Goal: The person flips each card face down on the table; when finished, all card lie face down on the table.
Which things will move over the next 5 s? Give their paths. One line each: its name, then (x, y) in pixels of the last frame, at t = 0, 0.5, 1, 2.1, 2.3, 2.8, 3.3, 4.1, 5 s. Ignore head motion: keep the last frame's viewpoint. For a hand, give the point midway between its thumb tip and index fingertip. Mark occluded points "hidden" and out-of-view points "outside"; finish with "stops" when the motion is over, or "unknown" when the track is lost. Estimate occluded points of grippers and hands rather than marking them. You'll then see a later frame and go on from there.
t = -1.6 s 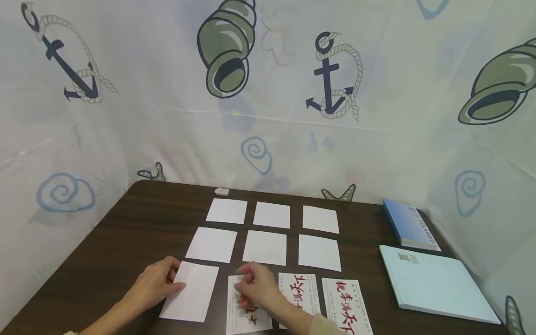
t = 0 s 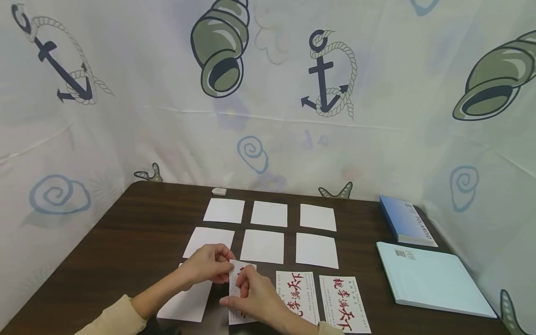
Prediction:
left hand: (227, 265) (232, 261) (223, 269) (222, 277) (222, 277) (257, 266) (274, 269) (281, 261) (270, 270)
right hand: (225, 292) (243, 281) (249, 292) (298, 277) (299, 279) (301, 278) (300, 276) (281, 282) (299, 294)

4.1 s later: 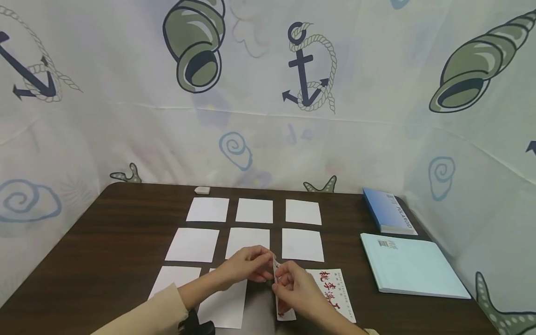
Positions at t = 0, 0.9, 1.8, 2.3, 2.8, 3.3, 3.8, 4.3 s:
white card with red calligraphy: (329, 295) (329, 295) (331, 295) (330, 293) (332, 292) (334, 292) (337, 289) (334, 284)
left hand: (266, 259) (255, 269) (256, 272) (260, 268) (304, 266) (309, 265) (318, 260) (309, 261)
right hand: (266, 280) (285, 290) (319, 270) (331, 275) (332, 275) (322, 279) (323, 284) (342, 278)

